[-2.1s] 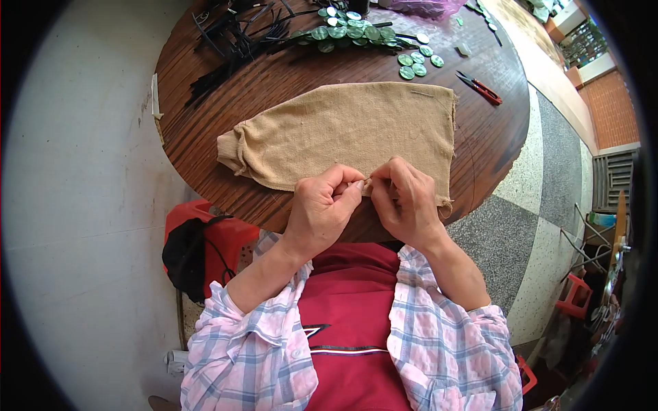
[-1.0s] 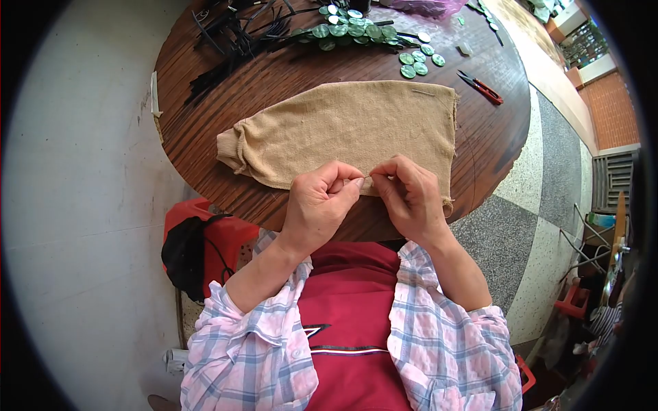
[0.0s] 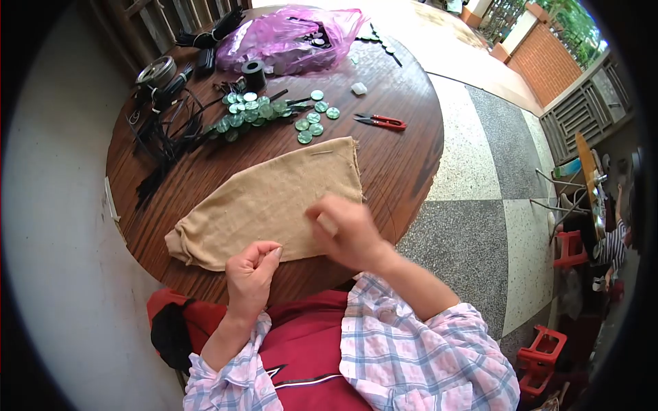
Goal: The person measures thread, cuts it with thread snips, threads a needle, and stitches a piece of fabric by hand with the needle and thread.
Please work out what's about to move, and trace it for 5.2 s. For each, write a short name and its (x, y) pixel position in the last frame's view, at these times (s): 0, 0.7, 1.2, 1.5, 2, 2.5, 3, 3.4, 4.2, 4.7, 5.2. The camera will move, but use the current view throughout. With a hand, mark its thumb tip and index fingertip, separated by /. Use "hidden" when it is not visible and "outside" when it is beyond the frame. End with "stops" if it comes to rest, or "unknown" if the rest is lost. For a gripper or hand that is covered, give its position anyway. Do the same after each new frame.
red and black thread snips: (380, 121) (413, 121) (489, 227) (468, 236) (419, 253) (425, 254) (430, 256) stops
thin black thread: (282, 247) (322, 242) (364, 238) (410, 235) (418, 245) (422, 242) (425, 246) (433, 251) (435, 248) (430, 250) (429, 250)
left hand: (278, 252)/(280, 250) (315, 246)/(315, 243) (359, 240)/(358, 236) (404, 234)/(404, 236) (412, 246)/(413, 247) (418, 249)/(419, 247) (426, 250)/(425, 251) (434, 255)/(432, 255) (433, 248)/(431, 249) (429, 253)/(429, 252) (431, 253)/(428, 252)
right hand: (317, 220)/(317, 215) (417, 132)/(416, 124) (494, 222)/(482, 216) (462, 248)/(451, 235) (424, 259)/(422, 242) (424, 257)/(424, 244) (431, 259)/(429, 246) (435, 260)/(435, 250) (436, 263)/(432, 253) (433, 261)/(430, 250) (431, 259)/(428, 252)

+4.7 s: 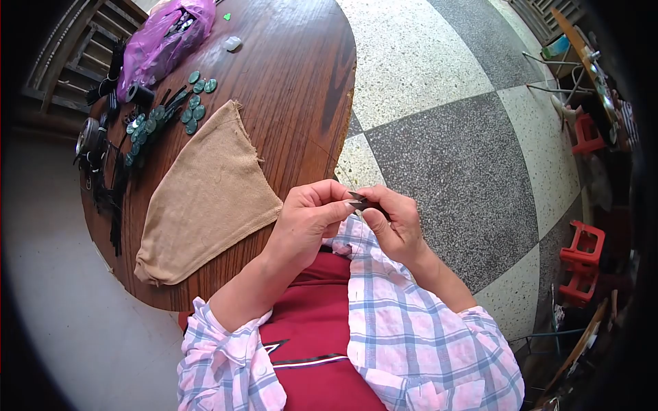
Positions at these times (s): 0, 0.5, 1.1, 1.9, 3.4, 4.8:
red and black thread snips: (370, 204) (370, 205) (387, 188) (367, 200) (361, 197) (366, 189)
left hand: (351, 205)/(352, 202) (352, 204)/(351, 202) (341, 192)/(343, 193) stops
right hand: (362, 212)/(360, 196) (360, 211)/(359, 200) (367, 195)/(368, 183) (360, 204)/(358, 181) (360, 203)/(354, 188) (364, 199)/(361, 184)

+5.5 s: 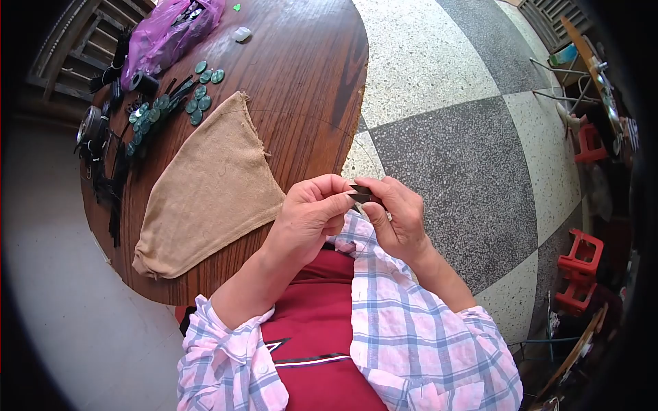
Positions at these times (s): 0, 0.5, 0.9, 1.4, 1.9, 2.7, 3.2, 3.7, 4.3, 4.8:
red and black thread snips: (369, 197) (376, 197) (371, 197) (392, 148) (321, 76) (330, 76) stops
thin black thread: (352, 192) (356, 189) (352, 190) (349, 181) (299, 182) (256, 192) (257, 194) (258, 190) (253, 191) (254, 194)
left hand: (351, 193)/(353, 194) (349, 190)/(352, 191) (349, 192)/(351, 193) (336, 183)/(343, 186) (288, 188)/(294, 181) (252, 199)/(258, 196) (253, 199)/(258, 199) stops
right hand: (361, 205)/(364, 182) (366, 204)/(366, 180) (361, 204)/(363, 180) (383, 150)/(386, 131) (315, 85)/(328, 76) (268, 194)/(261, 188) (267, 195)/(266, 192) (271, 193)/(267, 187) (264, 193)/(259, 187) (261, 194)/(260, 190)

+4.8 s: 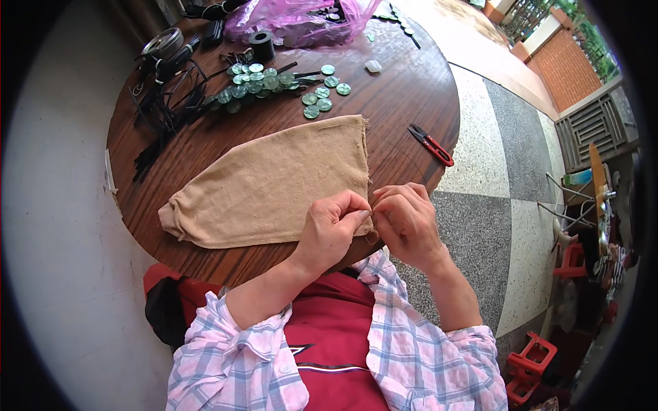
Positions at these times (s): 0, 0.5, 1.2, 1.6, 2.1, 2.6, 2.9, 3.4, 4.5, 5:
thin black thread: (372, 211) (308, 209) (280, 299) (234, 272) (216, 210) (195, 147) (203, 186) (131, 177) (169, 173) (146, 169)
sewing needle: hidden hidden hidden hidden hidden hidden hidden (263, 86) (213, 130) (204, 132)
left hand: (364, 213)/(368, 216) (300, 213)/(302, 213) (139, 275)/(145, 274) (99, 287)/(100, 283) (89, 237)/(88, 237) (93, 97)/(94, 98) (112, 91)/(113, 91) (65, 118)/(67, 117) (157, 123)/(165, 121) (109, 117)/(109, 114)
right hand: (380, 213)/(385, 211) (342, 129)/(334, 123) (342, 110)/(341, 108) (468, 51)/(462, 49) (525, 10)/(514, 0) outside (258, 83)/(267, 74) (287, 11)/(292, 1) (211, 88)/(228, 79) (224, 87)/(240, 83)

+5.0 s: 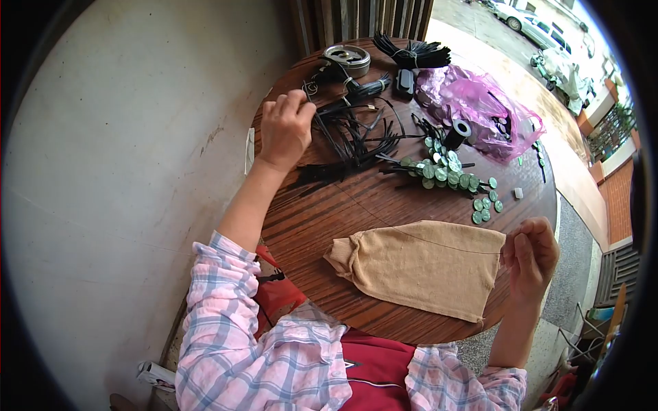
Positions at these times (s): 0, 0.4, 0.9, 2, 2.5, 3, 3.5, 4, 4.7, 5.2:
thin black thread: (386, 222) (383, 220) (383, 232) (361, 222) (370, 216) (377, 223) (382, 224) (388, 227) (352, 201) (354, 205)
sewing needle: (499, 255) (497, 255) (494, 254) hidden hidden hidden hidden hidden (402, 215) (384, 222)
tan fabric sleeve: (423, 265) (423, 265) (423, 265) (420, 265) (418, 264) (409, 271) stops
left hand: (307, 113)/(310, 110) (256, 91)/(257, 88) (259, 132)/(270, 117) (359, 254)/(353, 230) (360, 243)/(353, 232) (361, 238)/(363, 213) (341, 212)/(346, 208) (375, 229)/(385, 219) (293, 185)/(295, 180) (313, 225)/(322, 206)
right hand: (520, 235)/(521, 231) (519, 238)/(519, 234) (519, 234)/(520, 224) (521, 189)/(509, 170) (439, 207)/(441, 201) (445, 220)/(449, 216) (449, 202)/(451, 195) (454, 197)/(456, 191) (414, 219)/(414, 216) (397, 229)/(399, 224)

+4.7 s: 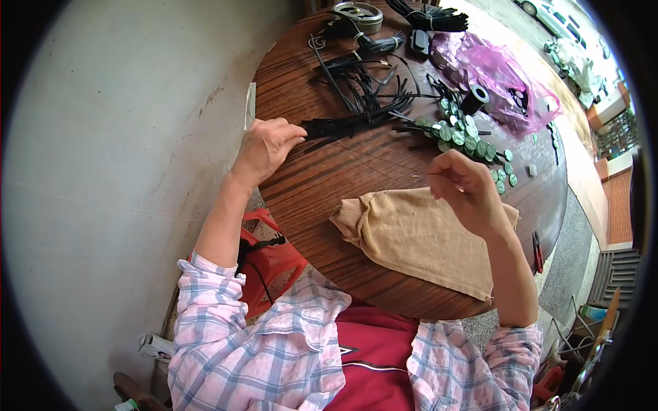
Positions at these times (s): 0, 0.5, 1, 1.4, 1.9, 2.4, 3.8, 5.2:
thin black thread: (365, 157) (367, 162) (363, 160) (360, 159) (354, 159) (350, 165) (358, 167) (341, 170)
sewing needle: (422, 176) (399, 183) (386, 189) (376, 193) (373, 197) (367, 208) (371, 192) (376, 194)
left hand: (298, 139)/(300, 134) (321, 182)/(331, 160) (377, 211)/(367, 189) (374, 210)/(368, 196) (371, 209)/(366, 198) (366, 210)/(363, 201) (369, 208)/(361, 199) (372, 211)/(362, 195)
right hand: (434, 181)/(435, 177) (414, 192)/(417, 187) (403, 201)/(400, 193) (395, 202)/(393, 192) (390, 204)/(389, 196) (383, 212)/(382, 203) (395, 195)/(389, 191) (384, 200)/(386, 194)

